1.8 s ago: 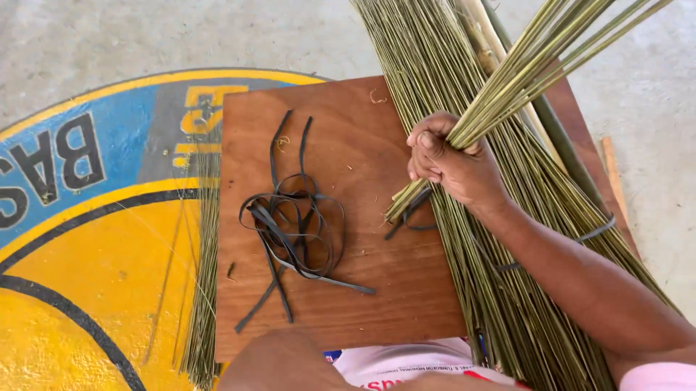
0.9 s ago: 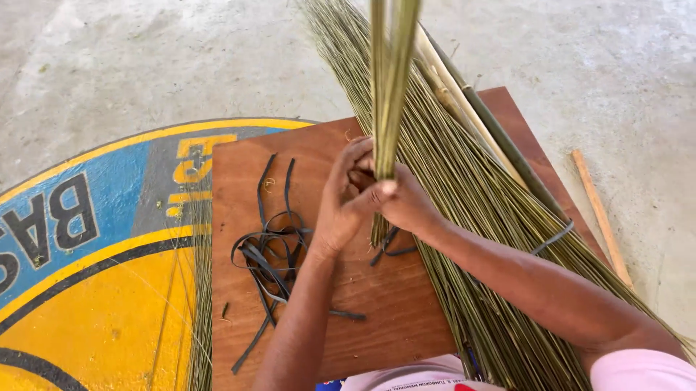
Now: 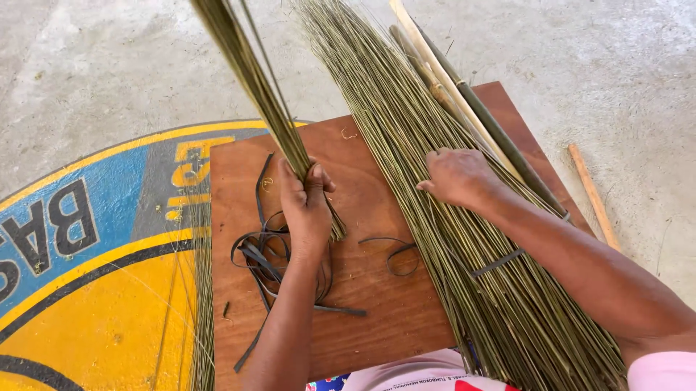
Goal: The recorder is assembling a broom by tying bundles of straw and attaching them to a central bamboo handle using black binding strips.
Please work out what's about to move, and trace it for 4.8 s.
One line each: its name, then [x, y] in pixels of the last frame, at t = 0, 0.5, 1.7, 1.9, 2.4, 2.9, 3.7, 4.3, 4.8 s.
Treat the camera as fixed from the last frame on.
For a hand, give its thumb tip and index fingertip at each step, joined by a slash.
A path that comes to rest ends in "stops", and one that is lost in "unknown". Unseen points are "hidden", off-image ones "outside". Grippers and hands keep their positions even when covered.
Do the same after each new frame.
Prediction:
small bundle of green straw: [274, 114] [267, 133] [406, 140] [393, 134] [367, 86] [359, 109] [328, 132] [368, 148] [410, 150]
thin green straw: hidden hidden [464, 210] [431, 188] hidden hidden hidden hidden hidden
few thin green straws: hidden hidden hidden hidden hidden hidden hidden [448, 184] [434, 161]
left hand: [313, 162]/[309, 160] [315, 169]/[315, 173] [437, 175]/[437, 169] [436, 170]/[429, 157] [376, 160]/[372, 145] [370, 191]/[370, 197] [394, 196]/[393, 200] [416, 199]/[418, 193] [473, 214]/[479, 199]
right hand: [419, 185]/[438, 171] [432, 175]/[444, 176] [416, 83]/[418, 92] [395, 56]/[396, 68] [336, 153]/[331, 102] [326, 173]/[334, 179] [417, 165]/[428, 160] [422, 149]/[433, 158] [410, 107]/[407, 111]

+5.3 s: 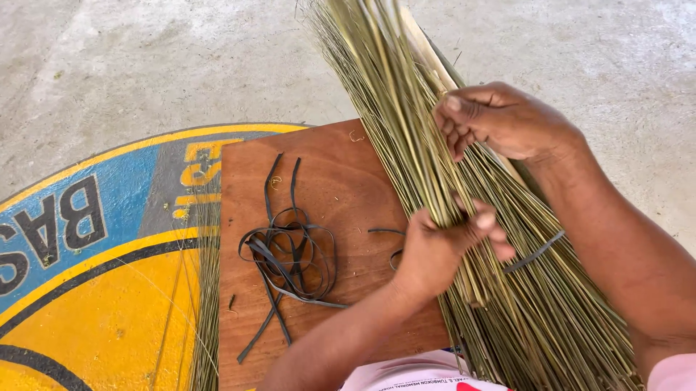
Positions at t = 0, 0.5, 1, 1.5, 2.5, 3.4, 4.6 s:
small bundle of green straw: [422, 152] [236, 86] [382, 107] [389, 107] [323, 124] [329, 120] [369, 111]
few thin green straws: hidden hidden hidden hidden hidden [526, 188] [403, 111]
left hand: [491, 218]/[493, 214] [330, 97]/[328, 84] [396, 188]/[395, 187] [394, 199]/[390, 198] [387, 195]/[385, 194] [392, 197]/[391, 193] [429, 158]/[435, 152]
right hand: [447, 112]/[438, 135] [424, 96]/[408, 104] [352, 167]/[354, 147] [347, 169]/[354, 175] [449, 151]/[471, 149] [485, 34]/[485, 47] outside/[362, 15]

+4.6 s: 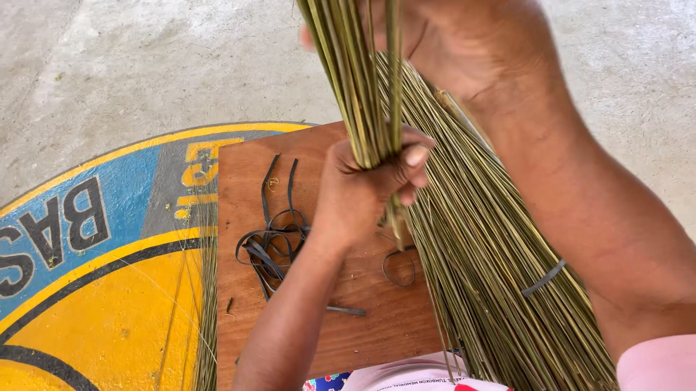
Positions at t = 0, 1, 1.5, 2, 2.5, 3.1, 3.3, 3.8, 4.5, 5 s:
small bundle of green straw: [362, 109] [377, 117] [382, 113] [331, 133] [319, 133] [310, 132] [313, 132] [358, 125] [414, 116] [392, 88]
few thin green straws: hidden hidden hidden hidden hidden [511, 194] [546, 183] [553, 182] [479, 177] [435, 161]
left hand: [423, 155]/[430, 149] [396, 182]/[398, 173] [404, 192]/[404, 190] [380, 189]/[381, 180] [371, 192]/[373, 184] [366, 187]/[369, 181] [368, 185]/[371, 181] [399, 166]/[400, 162] [460, 148]/[453, 138] unknown
right hand: outside/[347, 10] [368, 137]/[354, 124] [360, 127]/[348, 121] [434, 87]/[426, 84] [454, 153]/[473, 151] [479, 144]/[484, 154] [519, 110]/[513, 121] [525, 94]/[503, 98] [426, 49]/[413, 40] unknown

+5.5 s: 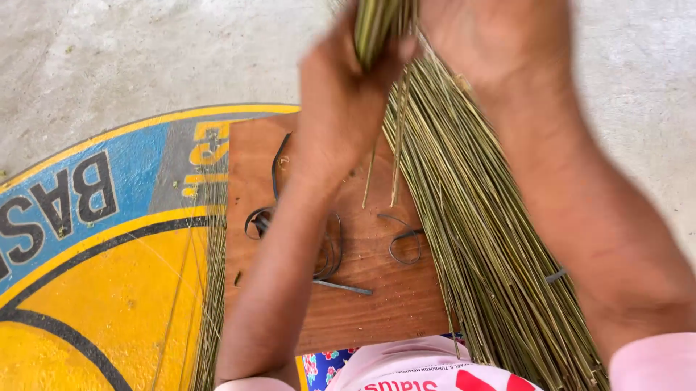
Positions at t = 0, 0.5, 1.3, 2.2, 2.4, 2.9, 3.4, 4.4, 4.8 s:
small bundle of green straw: [381, 33] [390, 79] [323, 104] [335, 118] [335, 118] [382, 126] [355, 115] [356, 101] [309, 108]
few thin green straws: hidden hidden hidden hidden [458, 187] [480, 160] [415, 117] hidden hidden
left hand: [406, 34]/[391, 27] [411, 150]/[408, 137] [369, 155]/[371, 149] [392, 167]/[390, 168] [392, 169]/[390, 168] [441, 190]/[437, 183] [396, 164]/[402, 156] [381, 171]/[381, 171] [364, 153]/[363, 157]
right hand: outside [355, 72]/[360, 73] [384, 111]/[378, 83] [432, 161]/[449, 162] [440, 151]/[446, 156] [467, 41]/[468, 49] outside [348, 145]/[342, 123] [404, 160]/[428, 144]

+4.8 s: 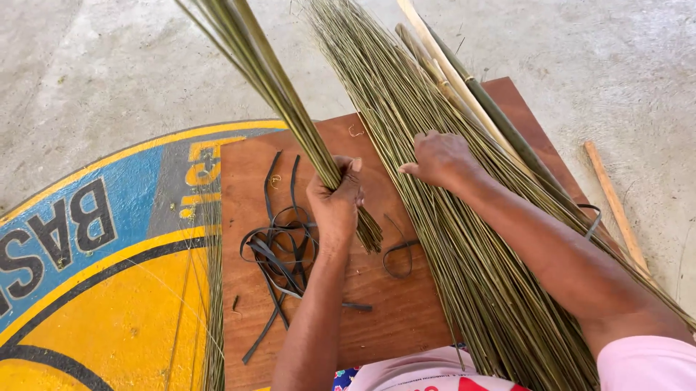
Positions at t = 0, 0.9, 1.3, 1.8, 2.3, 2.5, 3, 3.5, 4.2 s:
small bundle of green straw: [298, 122] [307, 123] [324, 124] [369, 108] [375, 93] [384, 100] [364, 103] [280, 115] [277, 118]
few thin green straws: hidden [457, 178] [475, 171] hidden hidden hidden hidden hidden hidden
left hand: [355, 163]/[354, 168] [366, 168]/[365, 172] [374, 165]/[373, 168] [409, 136]/[403, 102] [394, 149]/[390, 140] [393, 168]/[389, 159] [394, 180]/[394, 180] [347, 151]/[344, 149] [344, 154]/[343, 152]
right hand: [398, 167]/[421, 150] [437, 141]/[443, 147] [446, 122]/[448, 135] unknown

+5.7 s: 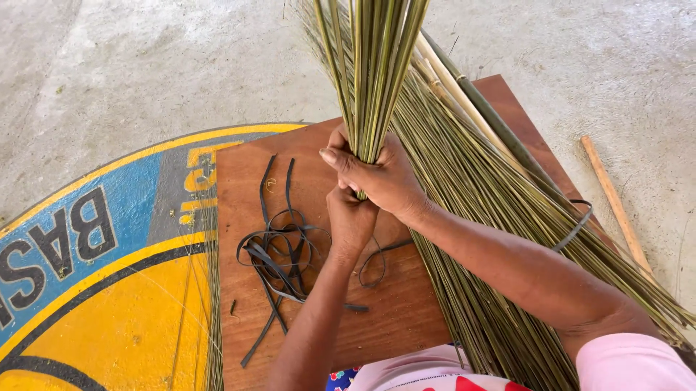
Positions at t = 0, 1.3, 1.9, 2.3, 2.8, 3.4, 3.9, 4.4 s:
small bundle of green straw: [368, 109] [296, 128] [306, 128] [319, 128] [370, 132] [342, 98] [339, 108] [288, 128]
few thin green straws: hidden hidden [521, 183] [521, 175] [442, 160] hidden hidden hidden
left hand: [376, 193]/[373, 195] [369, 187]/[365, 182] [373, 190]/[370, 184] [380, 185]/[375, 178] [437, 220]/[437, 182] [382, 158]/[376, 146] [365, 181]/[364, 190] [357, 173]/[352, 171]
right hand: [326, 152]/[336, 164] [457, 140]/[472, 144] [468, 119]/[480, 133] [460, 91]/[473, 109] outside/[429, 13] outside [313, 173]/[325, 171] [399, 167]/[429, 142]

